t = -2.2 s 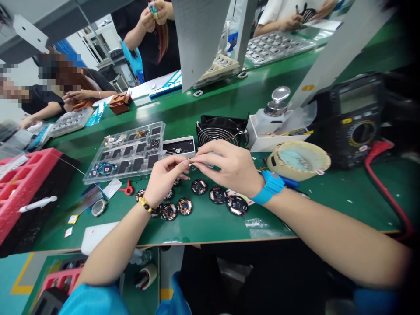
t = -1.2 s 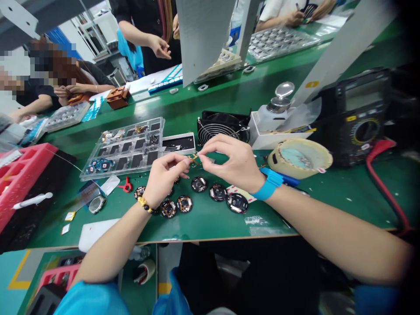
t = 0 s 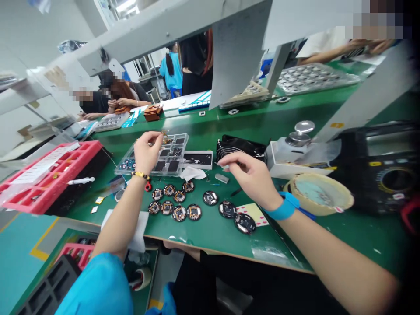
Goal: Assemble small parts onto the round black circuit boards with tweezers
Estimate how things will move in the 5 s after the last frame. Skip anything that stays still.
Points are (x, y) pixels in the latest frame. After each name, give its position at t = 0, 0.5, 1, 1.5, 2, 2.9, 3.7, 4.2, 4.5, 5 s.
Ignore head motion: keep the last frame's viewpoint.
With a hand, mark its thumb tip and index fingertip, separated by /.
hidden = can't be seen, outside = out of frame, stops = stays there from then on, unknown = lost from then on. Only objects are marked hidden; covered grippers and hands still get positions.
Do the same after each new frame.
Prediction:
left hand: (164, 136)/(165, 138) (163, 139)/(162, 140) (171, 141)/(170, 135) (207, 172)/(206, 158) (207, 174)/(210, 173) (162, 146)/(164, 143) (87, 234)/(87, 240) (104, 213)/(101, 213) (98, 232)/(98, 239) (104, 256)/(103, 257)
right hand: (229, 163)/(220, 163) (221, 162)/(215, 160) (219, 163)/(214, 155) (215, 164)/(208, 165) (211, 170)/(206, 175) (216, 167)/(210, 171) (215, 171)/(210, 173) (218, 168)/(212, 169) (213, 174)/(210, 174) (210, 180)/(208, 181)

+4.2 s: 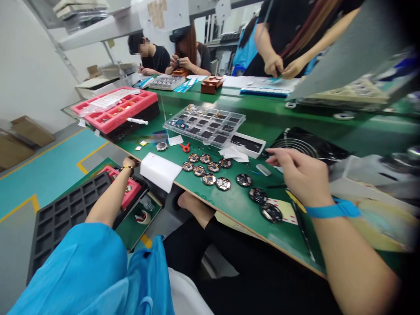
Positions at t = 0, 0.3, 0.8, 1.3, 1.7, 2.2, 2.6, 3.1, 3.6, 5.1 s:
round black circuit board: (225, 163) (225, 163) (225, 163) (225, 163) (225, 163) (225, 163) (225, 163) (225, 163) (225, 163) (255, 157)
round black circuit board: (194, 157) (194, 157) (194, 157) (194, 157) (194, 157) (194, 157) (194, 157) (194, 157) (184, 151) (184, 152)
round black circuit board: (213, 167) (213, 167) (213, 167) (213, 167) (213, 167) (213, 167) (213, 167) (208, 163) (202, 160) hidden
round black circuit board: (209, 179) (209, 179) (209, 179) (209, 179) (209, 179) (209, 179) (209, 179) (205, 175) (199, 170) hidden
left hand: (141, 156)/(138, 155) (135, 166)/(133, 171) (139, 181)/(137, 182) (143, 205)/(142, 202) (159, 214)/(157, 208) (175, 217)/(173, 213) (193, 194)/(193, 187) (213, 179)/(214, 165) (201, 168)/(205, 162) (262, 156)/(253, 153)
right hand: (275, 153)/(264, 153) (266, 156)/(261, 157) (257, 162)/(253, 163) (246, 181)/(242, 182) (242, 186)/(241, 184) (241, 185)/(240, 183) (243, 183)/(241, 182) (245, 178)/(245, 178) (250, 175)/(247, 175) (267, 154)/(258, 156)

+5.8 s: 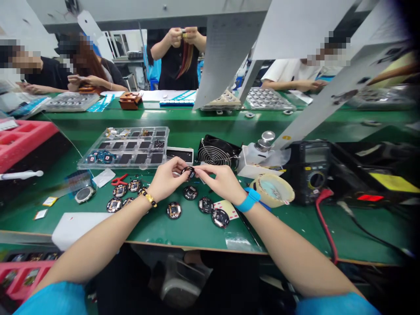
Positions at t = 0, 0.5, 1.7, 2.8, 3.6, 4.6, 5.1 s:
left hand: (191, 172)/(187, 170) (191, 174)/(187, 173) (193, 172)/(187, 169) (193, 172)/(189, 169) (195, 170)/(187, 165) stops
right hand: (197, 171)/(190, 171) (197, 173)/(192, 172) (201, 170)/(198, 171) (201, 171)/(200, 173) (199, 173)/(196, 175) (198, 173)/(197, 174) (199, 168)/(200, 172)

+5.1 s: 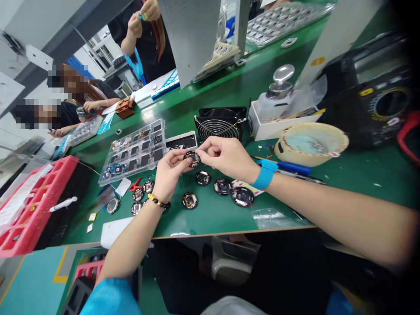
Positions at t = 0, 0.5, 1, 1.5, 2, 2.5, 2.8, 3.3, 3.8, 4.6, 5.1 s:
left hand: (195, 159)/(189, 153) (192, 159)/(188, 152) (191, 159)/(187, 153) (190, 158)/(189, 152) (189, 161)/(189, 155) (191, 163)/(192, 158) (194, 164)/(193, 159) (194, 164)/(195, 157) (193, 166)/(198, 160) (193, 166)/(196, 160) (190, 164)/(193, 157)
right hand: (198, 153)/(201, 156) (197, 164)/(199, 166) (197, 162)/(197, 164) (198, 150)/(195, 151) (197, 156)/(193, 159) (200, 159)/(196, 160) (201, 159)/(200, 162) (197, 159)/(199, 161) (200, 161)/(205, 163) (203, 160)/(206, 165) (199, 166)/(201, 171)

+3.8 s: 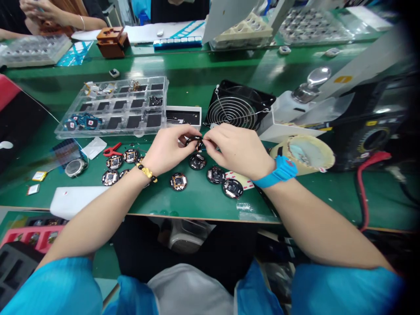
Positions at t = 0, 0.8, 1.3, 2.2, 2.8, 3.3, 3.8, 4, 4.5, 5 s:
round black circuit board: (196, 143) (195, 143) (193, 137) (192, 131) (192, 136) (193, 139) (194, 134) stops
left hand: (195, 143)/(202, 139) (194, 143)/(200, 138) (191, 141)/(197, 133) (193, 136)/(190, 128) (195, 140)/(190, 133) (194, 143)/(193, 137) (194, 138)/(194, 135) (194, 136)/(194, 136) (195, 133)/(193, 138) (193, 133)/(189, 138)
right hand: (206, 140)/(207, 144) (208, 140)/(208, 146) (203, 146)/(203, 152) (201, 138)/(207, 137) (205, 139)/(206, 141) (204, 136)/(207, 137) (211, 127)/(216, 129) (213, 123)/(219, 126) (216, 120)/(222, 125) (208, 131)/(214, 132)

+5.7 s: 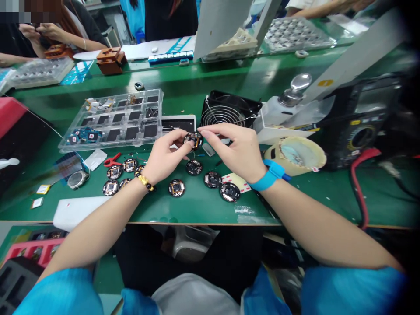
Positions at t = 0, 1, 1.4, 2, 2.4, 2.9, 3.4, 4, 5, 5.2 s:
left hand: (195, 144)/(192, 145) (195, 148)/(194, 148) (194, 146)/(194, 147) (194, 142)/(191, 142) (195, 139)/(190, 142) (196, 135)/(188, 142) (193, 135)/(187, 139) (190, 136)/(187, 138) (197, 135)/(192, 133) (197, 136)/(192, 135)
right hand: (204, 133)/(197, 133) (206, 141)/(196, 140) (205, 141)/(199, 140) (204, 137)/(199, 137) (207, 133)/(202, 136) (207, 133)/(204, 136) (200, 138)/(197, 140) (197, 144)/(195, 146) (209, 125)/(201, 125) (205, 129)/(196, 130)

